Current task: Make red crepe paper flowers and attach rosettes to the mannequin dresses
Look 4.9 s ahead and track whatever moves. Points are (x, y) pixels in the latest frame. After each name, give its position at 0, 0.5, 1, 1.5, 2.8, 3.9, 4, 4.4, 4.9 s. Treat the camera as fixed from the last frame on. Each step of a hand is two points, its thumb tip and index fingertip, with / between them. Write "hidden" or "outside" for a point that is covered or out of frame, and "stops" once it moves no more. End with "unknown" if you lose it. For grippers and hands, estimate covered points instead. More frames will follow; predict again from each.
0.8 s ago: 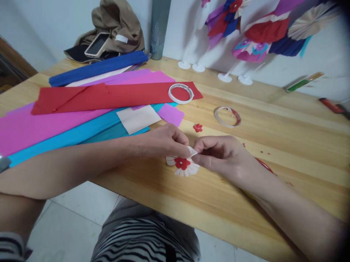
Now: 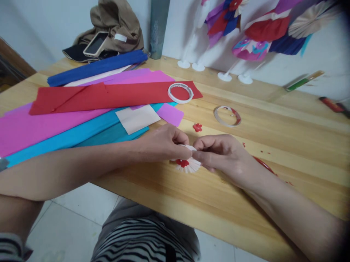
cream pleated rosette with red flower: (185, 160) (190, 154) (193, 152) (191, 150) (191, 150) (192, 151) (192, 151) (190, 151) (191, 147)
left hand: (189, 155)/(183, 161) (194, 146)/(187, 156) (192, 145)/(189, 155) (192, 156)/(193, 158) (191, 155)/(186, 160) (188, 155)/(187, 162) (188, 154)/(187, 162) (193, 150)/(185, 157) (192, 146)/(188, 154)
right hand: (186, 155)/(198, 162) (192, 149)/(202, 154) (192, 146)/(198, 154) (191, 144)/(196, 153) (188, 155)/(194, 153) (186, 154)/(191, 157) (188, 156)/(193, 158) (187, 156)/(189, 158) (191, 146)/(196, 154)

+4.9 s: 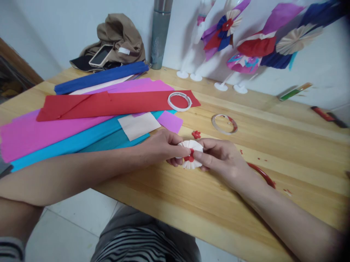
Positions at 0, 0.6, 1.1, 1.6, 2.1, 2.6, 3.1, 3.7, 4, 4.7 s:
cream pleated rosette with red flower: (190, 154) (190, 153) (190, 150) (193, 144) (199, 135) (196, 139) (201, 142) (247, 101) (261, 87) (263, 61)
left hand: (191, 154)/(187, 161) (190, 150)/(185, 161) (192, 146)/(186, 158) (195, 132)/(185, 149) (199, 144)/(189, 155) (197, 153)/(187, 158) (209, 132)/(196, 144) (260, 90)/(233, 104) (287, 71)/(246, 95) (272, 51)/(257, 67)
right hand: (190, 153)/(195, 161) (183, 160)/(188, 160) (194, 148)/(195, 156) (196, 143)/(202, 152) (204, 133)/(209, 143) (203, 139)/(208, 147) (206, 141)/(213, 150) (295, 92)/(265, 115) (289, 82)/(266, 104) (273, 56)/(268, 72)

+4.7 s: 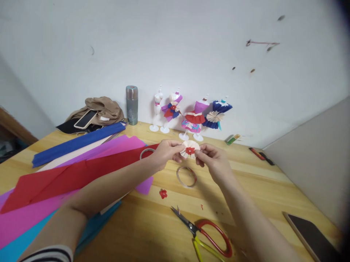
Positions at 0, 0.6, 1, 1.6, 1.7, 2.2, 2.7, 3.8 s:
cream pleated rosette with red flower: (190, 150) (189, 144) (193, 121) (193, 116) (192, 112) (203, 107) (264, 228) outside
mannequin in purple, red and pink dress: (195, 119) (195, 119) (195, 119) (195, 119) (195, 118) (201, 119) (195, 203) (193, 218)
left hand: (191, 147)/(188, 152) (180, 143)/(181, 147) (182, 123)/(186, 122) (180, 121)/(184, 122) (176, 128)/(180, 129) (166, 133)/(170, 134) (168, 177)/(174, 183) (175, 256)/outside
right hand: (192, 150)/(195, 154) (192, 143)/(195, 147) unknown

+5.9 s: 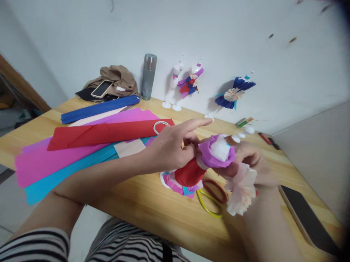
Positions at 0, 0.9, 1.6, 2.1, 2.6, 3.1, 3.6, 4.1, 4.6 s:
cream pleated rosette with red flower: (241, 189) (216, 158) (194, 141) (191, 141) (188, 141) (189, 139) (182, 132) (185, 150) hidden
mannequin in purple, red and pink dress: (196, 166) (193, 147) (188, 148) (185, 149) (183, 150) (181, 150) (180, 146) (184, 140) (164, 158)
left hand: (193, 147)/(211, 121) (191, 145)/(198, 107) (190, 143)/(192, 111) unknown
right hand: (240, 178)/(233, 172) (221, 157)/(219, 155) (201, 138)/(203, 147) (196, 139)/(199, 150) (193, 140)/(196, 148) (195, 139)/(196, 145) (207, 137)/(206, 134) (218, 140)/(217, 131) (182, 172)/(188, 165)

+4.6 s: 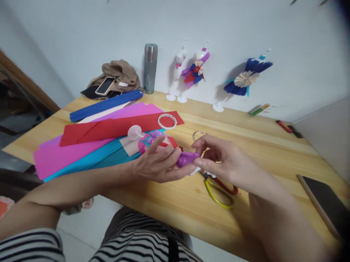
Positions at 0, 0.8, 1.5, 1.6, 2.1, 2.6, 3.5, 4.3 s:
mannequin in purple, red and pink dress: (170, 149) (169, 162) (172, 165) (171, 165) (171, 164) stops
left hand: (178, 169)/(188, 167) (176, 177)/(189, 174) (180, 159)/(179, 159) (179, 165)/(175, 164) (175, 169)/(175, 168) (175, 166)/(176, 162) (171, 158)/(173, 160) (184, 151)/(182, 158)
right hand: (189, 162)/(195, 155) (190, 172)/(190, 172) (190, 168)/(190, 167) (183, 167)/(184, 164) (189, 182)/(188, 187) (217, 148)/(216, 149) (203, 160)/(201, 162) (191, 152)/(194, 153)

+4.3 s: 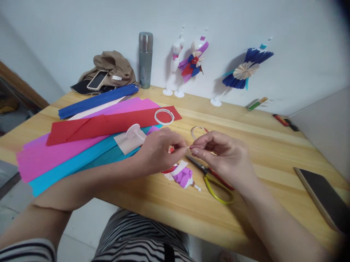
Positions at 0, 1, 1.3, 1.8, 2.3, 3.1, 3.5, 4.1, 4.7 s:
mannequin in purple, red and pink dress: (170, 162) (170, 162) (170, 162) (170, 162) (174, 159) (174, 161) (175, 160) stops
left hand: (182, 147)/(180, 155) (183, 156)/(182, 156) (179, 152)/(176, 159) (177, 157)/(172, 163) (177, 161)/(174, 166) (178, 158)/(176, 163) (180, 158)/(183, 155) (178, 168)/(180, 172) (178, 169)/(180, 173)
right hand: (190, 148)/(193, 149) (184, 153)/(191, 159) (184, 153)/(190, 157) (184, 164)/(187, 170) (191, 177)/(188, 182) (182, 164)/(185, 167) (190, 156)/(192, 162) (189, 157)/(191, 163) (187, 160)/(185, 165)

